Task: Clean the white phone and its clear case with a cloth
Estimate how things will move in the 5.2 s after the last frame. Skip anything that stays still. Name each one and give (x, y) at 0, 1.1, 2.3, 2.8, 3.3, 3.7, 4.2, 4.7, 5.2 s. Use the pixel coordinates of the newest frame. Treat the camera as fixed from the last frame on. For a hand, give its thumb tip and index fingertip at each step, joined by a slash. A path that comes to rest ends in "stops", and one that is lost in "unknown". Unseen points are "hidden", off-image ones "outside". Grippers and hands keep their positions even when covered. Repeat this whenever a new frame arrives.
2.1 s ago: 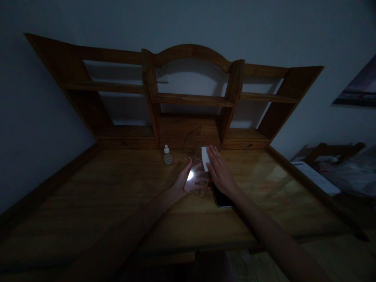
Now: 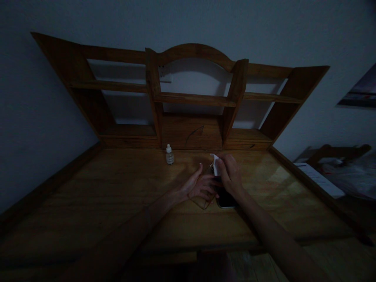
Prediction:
clear phone case: (207, 184) (205, 181) (202, 175) (195, 169) (197, 169) (202, 172) (199, 170) (195, 168) (192, 168)
white cloth: (216, 164) (205, 164) (202, 167) (196, 176) (201, 170) (209, 163) (205, 165) (198, 171) (196, 177)
left hand: (202, 164)/(221, 181) (194, 161)/(211, 171) (193, 160)/(207, 163) (187, 159)/(202, 159) (192, 159)/(204, 158) (197, 161)/(211, 165) (192, 158)/(204, 159) (188, 159)/(201, 157) (185, 159)/(195, 157)
right hand: (220, 162)/(214, 157) (202, 176)/(191, 173) (201, 173)/(196, 158) (196, 186)/(186, 171) (202, 175)/(194, 161) (210, 164)/(208, 150) (207, 167)/(205, 152) (200, 177)/(193, 162) (199, 185)/(188, 173)

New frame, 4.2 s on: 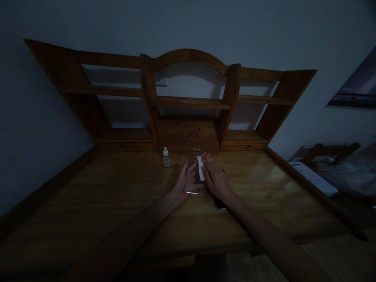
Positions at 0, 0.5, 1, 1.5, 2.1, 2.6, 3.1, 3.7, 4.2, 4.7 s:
white cloth: (202, 168) (195, 174) (193, 179) (194, 179) (199, 171) (195, 170) (194, 171) (196, 168) (194, 169) (191, 175)
left hand: (189, 161)/(201, 161) (185, 161)/(198, 159) (182, 162)/(192, 159) (186, 161)/(199, 161) (194, 165)/(204, 167) (190, 164)/(200, 164) (190, 167)/(198, 165) (191, 164)/(200, 164) stops
right hand: (204, 169)/(201, 154) (197, 180)/(190, 165) (196, 188)/(185, 176) (192, 189)/(182, 174) (196, 177)/(195, 158) (193, 182)/(189, 165) (192, 185)/(185, 169) (196, 179)/(190, 163) (193, 184)/(187, 167) (191, 190)/(180, 177)

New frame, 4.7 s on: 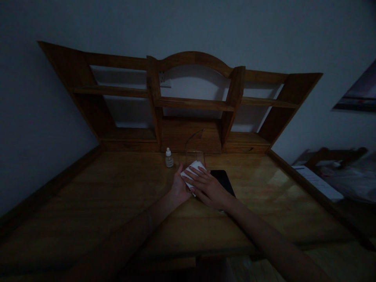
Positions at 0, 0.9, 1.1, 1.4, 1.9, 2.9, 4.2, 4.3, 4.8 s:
white cloth: (193, 176) (193, 178) (193, 178) (194, 177) (197, 176) (207, 163) (198, 172) stops
left hand: (185, 162)/(203, 164) (183, 161)/(200, 160) (182, 161)/(200, 160) (181, 161)/(199, 160) (185, 162)/(198, 159) (194, 164)/(207, 168) (188, 162)/(200, 166) (188, 162)/(199, 167) (193, 164)/(201, 165)
right hand: (193, 191)/(183, 178) (195, 193)/(184, 187) (196, 193)/(185, 186) (197, 191)/(186, 185) (201, 187)/(190, 179) (210, 172)/(202, 161) (199, 185)/(190, 171) (197, 187)/(188, 173) (197, 183)/(189, 169)

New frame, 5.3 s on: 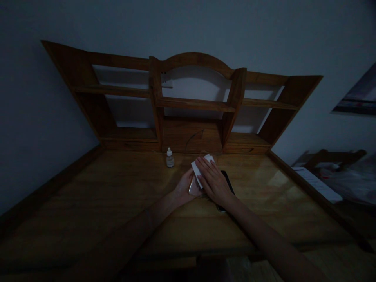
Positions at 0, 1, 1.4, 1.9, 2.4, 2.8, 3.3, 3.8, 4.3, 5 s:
right hand: (201, 178)/(196, 162) (203, 176)/(199, 161) (202, 179)/(196, 165) (200, 182)/(193, 167) (201, 180)/(195, 165) (202, 180)/(197, 163) (201, 181)/(197, 164) (200, 182)/(197, 165) (198, 186)/(193, 169) (200, 181)/(194, 165)

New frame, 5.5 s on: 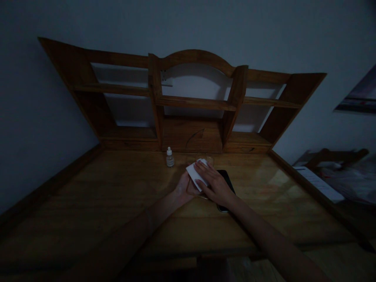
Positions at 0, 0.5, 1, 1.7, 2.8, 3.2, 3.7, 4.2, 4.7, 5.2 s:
clear phone case: (200, 176) (200, 176) (197, 173) (200, 173) (194, 170) (198, 172) (196, 172) (192, 170) stops
white cloth: (197, 174) (197, 174) (191, 180) (203, 169) (195, 178) (200, 171) (199, 170) (194, 175) stops
left hand: (195, 166)/(202, 165) (196, 166)/(203, 166) (188, 162)/(203, 163) (191, 163)/(204, 164) (185, 162)/(200, 161) (190, 163)/(204, 163) (189, 162)/(202, 162) (184, 162)/(197, 159) (182, 162)/(194, 159) (184, 161)/(198, 160)
right hand: (199, 183)/(194, 166) (199, 183)/(194, 166) (195, 191)/(187, 175) (206, 174)/(200, 161) (200, 186)/(190, 174) (204, 177)/(199, 163) (204, 178)/(197, 164) (199, 184)/(192, 169) (197, 186)/(190, 171) (199, 183)/(192, 168)

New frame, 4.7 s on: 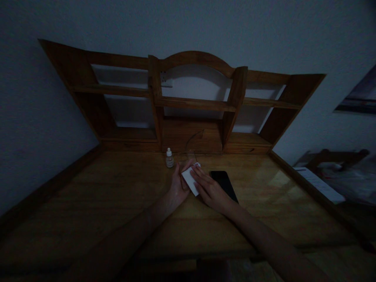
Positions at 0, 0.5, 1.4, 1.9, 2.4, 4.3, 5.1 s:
clear phone case: (189, 171) (192, 171) (199, 176) (203, 181) (204, 186) hidden (196, 174)
white cloth: (192, 178) (194, 177) (205, 168) (210, 166) (214, 170) (198, 177) (194, 182)
left hand: (181, 163)/(194, 160) (183, 162)/(197, 161) (192, 163)/(208, 169) (194, 164)/(213, 174) (196, 166)/(217, 181) unknown
right hand: (197, 187)/(190, 172) (198, 184)/(192, 169) (208, 172)/(204, 159) (214, 167)/(210, 156) (217, 166)/(212, 158) (201, 185)/(192, 177) (194, 194)/(182, 187)

